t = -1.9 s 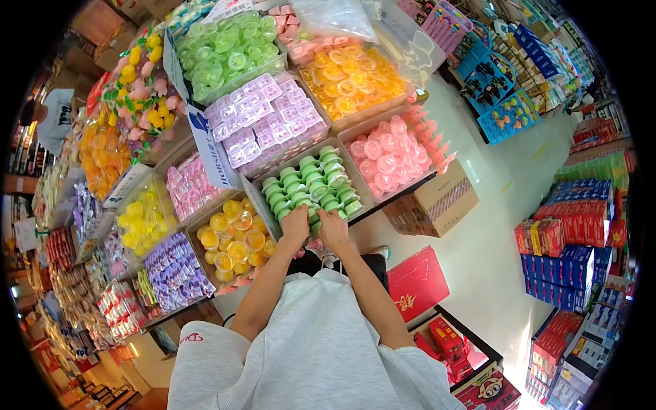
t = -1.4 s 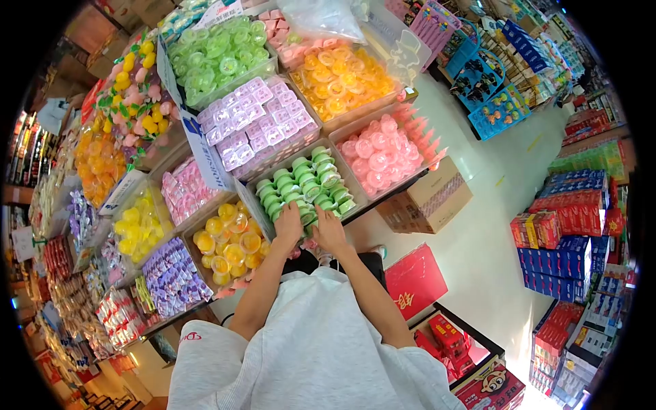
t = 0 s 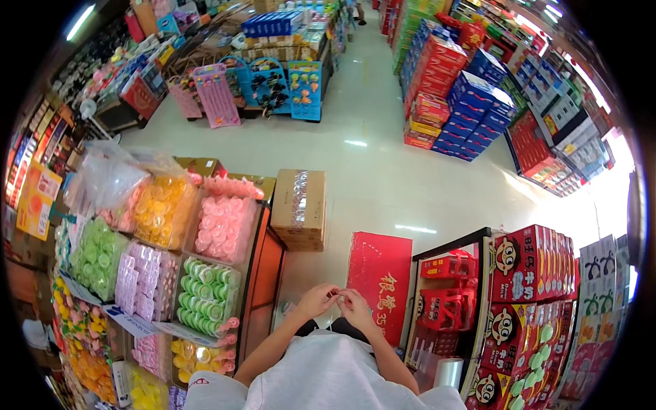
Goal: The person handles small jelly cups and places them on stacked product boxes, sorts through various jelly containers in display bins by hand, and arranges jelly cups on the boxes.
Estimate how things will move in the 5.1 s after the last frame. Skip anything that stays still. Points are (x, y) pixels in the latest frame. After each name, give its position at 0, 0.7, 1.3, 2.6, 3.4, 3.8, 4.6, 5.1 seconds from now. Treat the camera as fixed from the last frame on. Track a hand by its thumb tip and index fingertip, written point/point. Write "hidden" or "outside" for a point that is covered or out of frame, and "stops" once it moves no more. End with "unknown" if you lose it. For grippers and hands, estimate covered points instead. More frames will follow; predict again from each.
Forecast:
green jelly cup: (546, 332) (546, 332) (546, 332) (546, 333) (542, 335) (542, 332) (537, 326) (523, 313)
left hand: (337, 297)/(338, 292) (429, 299)/(432, 291) (491, 327)/(495, 321) (538, 329)/(553, 322) (546, 327)/(552, 323) (548, 323)/(551, 322) (542, 317)/(544, 316) (534, 302)/(533, 302)
right hand: (339, 301)/(339, 292) (428, 305)/(433, 295) (521, 330)/(526, 328) (544, 328)/(553, 329) (549, 337)/(549, 333) (548, 333)/(548, 329) (547, 328)/(545, 318) (512, 321)/(535, 305)

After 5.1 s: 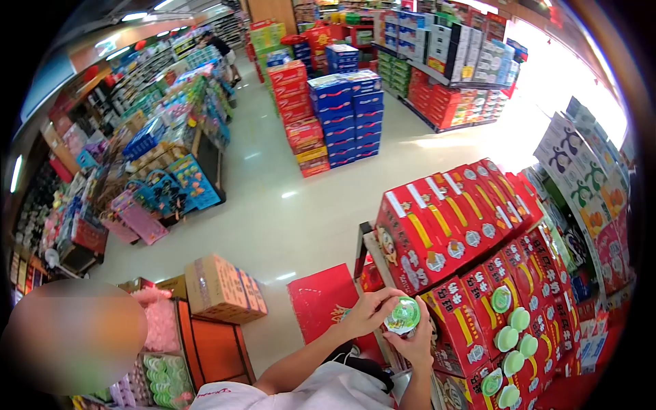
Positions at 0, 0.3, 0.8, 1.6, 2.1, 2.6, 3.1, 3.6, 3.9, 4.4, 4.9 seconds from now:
green jelly cup: (402, 315) (367, 333) (340, 346) (230, 367) (183, 376) (173, 379) (166, 371) (150, 362) (145, 369) (156, 386) (162, 386)
left hand: (397, 300)/(404, 297) (362, 318)/(366, 318) (340, 338)/(344, 325) (222, 351)/(244, 348) (185, 368)/(192, 360) (187, 382)/(174, 367) (174, 368)/(174, 361) (160, 365)/(158, 359) (162, 374)/(157, 370) (172, 390)/(167, 390) (176, 389)/(167, 387)
right hand: (382, 333)/(417, 296) (352, 350)/(380, 316) (333, 357)/(358, 325) (250, 374)/(255, 349) (203, 379)/(202, 361) (195, 375)/(193, 371) (180, 369)/(181, 364) (167, 364)/(165, 355) (157, 370)/(149, 365) (167, 384)/(166, 384) (173, 388)/(173, 386)

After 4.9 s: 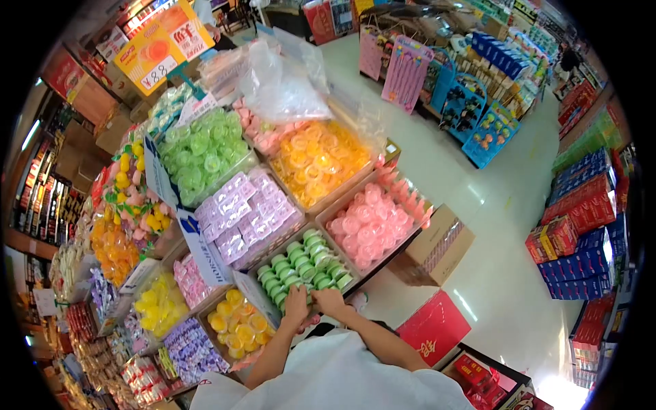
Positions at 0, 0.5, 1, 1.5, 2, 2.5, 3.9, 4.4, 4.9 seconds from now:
left hand: (310, 302)/(304, 290) (313, 307)/(301, 291) (403, 316)/(392, 311) (404, 385)/(407, 378) (424, 402)/(431, 398) outside outside outside outside
right hand: (312, 304)/(314, 300) (317, 301)/(314, 296) (404, 337)/(402, 329) (400, 388)/(403, 380) (415, 402)/(415, 395) outside outside outside outside

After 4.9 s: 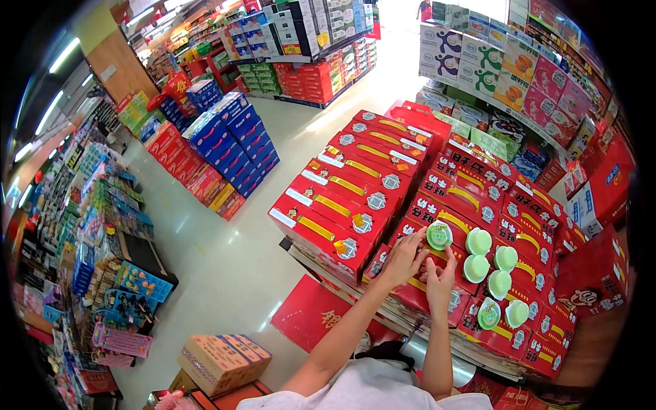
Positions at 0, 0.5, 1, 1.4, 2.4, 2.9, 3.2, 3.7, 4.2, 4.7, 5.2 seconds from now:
green jelly cup: (439, 236) (436, 233) (430, 243) (427, 251) (356, 311) (323, 339) (297, 361) (270, 391) outside outside outside
left hand: (426, 252)/(425, 227) (422, 254)/(430, 231) (421, 257)/(412, 218) (423, 265)/(419, 232) (366, 322)/(341, 298) (338, 347)/(304, 328) (314, 367)/(278, 349) (285, 397)/(248, 385) outside outside outside
right hand: (430, 259)/(446, 245) (429, 257)/(458, 241) (430, 254)/(446, 240) (429, 258)/(443, 243) (354, 314)/(352, 298) (320, 341)/(312, 325) (287, 378)/(282, 349) (266, 403)/(253, 381) outside/(244, 409) outside outside

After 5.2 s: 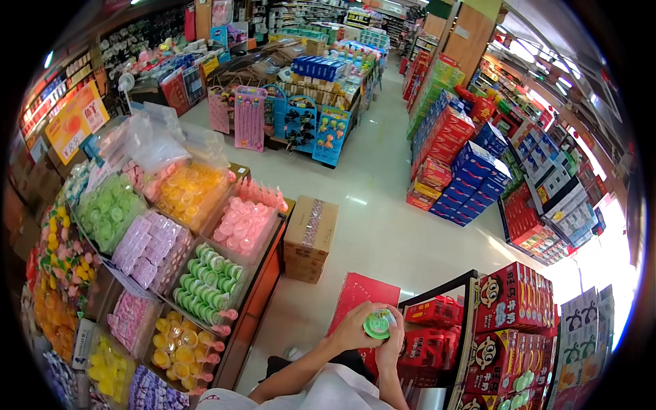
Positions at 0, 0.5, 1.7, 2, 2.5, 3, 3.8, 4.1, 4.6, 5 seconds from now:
green jelly cup: (378, 323) (339, 314) (236, 279) (221, 278) (214, 280) (215, 280) (219, 280) (218, 280) (218, 280) hidden
left hand: (382, 336)/(384, 307) (346, 325)/(338, 298) (236, 286)/(230, 267) (224, 284)/(215, 275) (215, 283)/(210, 276) (215, 283)/(212, 278) (218, 283)/(216, 280) (216, 282)/(214, 280) (215, 281)/(209, 280) (216, 285)/(207, 281)
right hand: (393, 322)/(386, 307) (349, 310)/(341, 297) (243, 285)/(237, 271) (223, 281)/(224, 270) (207, 288)/(210, 273) (208, 286)/(215, 275) (226, 282)/(220, 277) (227, 283)/(219, 278) (226, 281)/(216, 274) (248, 274)/(240, 266)

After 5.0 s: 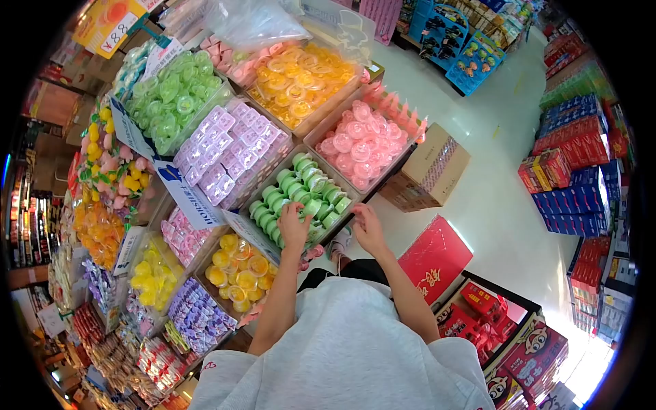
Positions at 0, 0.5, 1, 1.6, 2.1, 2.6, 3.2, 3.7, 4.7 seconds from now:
left hand: (310, 216)/(300, 208) (317, 215)/(316, 196) (312, 213)/(315, 199) (305, 206)/(306, 197) (375, 240)/(371, 229) (410, 297)/(411, 286) (442, 312)/(444, 300) (472, 318)/(475, 309) outside
right hand: (358, 223)/(352, 210) (385, 273)/(383, 262) (375, 262)/(373, 251) (357, 271)/(355, 261) (365, 274)/(369, 259) (402, 302)/(411, 288) (438, 313)/(440, 306) (472, 318)/(474, 311) outside

